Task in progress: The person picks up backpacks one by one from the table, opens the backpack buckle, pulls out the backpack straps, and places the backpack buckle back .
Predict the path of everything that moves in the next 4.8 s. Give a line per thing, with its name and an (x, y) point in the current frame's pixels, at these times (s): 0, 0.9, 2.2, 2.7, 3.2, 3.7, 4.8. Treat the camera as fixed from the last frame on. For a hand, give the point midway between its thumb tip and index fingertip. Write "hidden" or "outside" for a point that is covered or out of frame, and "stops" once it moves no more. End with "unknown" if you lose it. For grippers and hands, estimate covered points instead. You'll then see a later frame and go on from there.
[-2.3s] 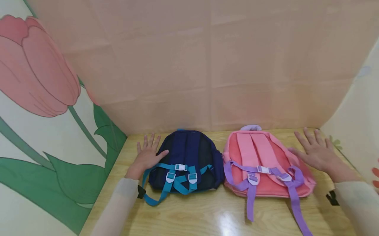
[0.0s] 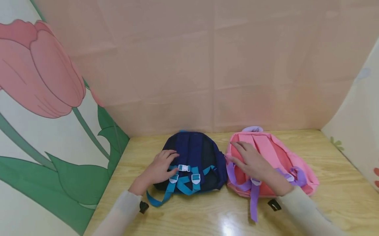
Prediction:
right hand: (238, 151) (212, 157) (194, 165) (192, 168) stops

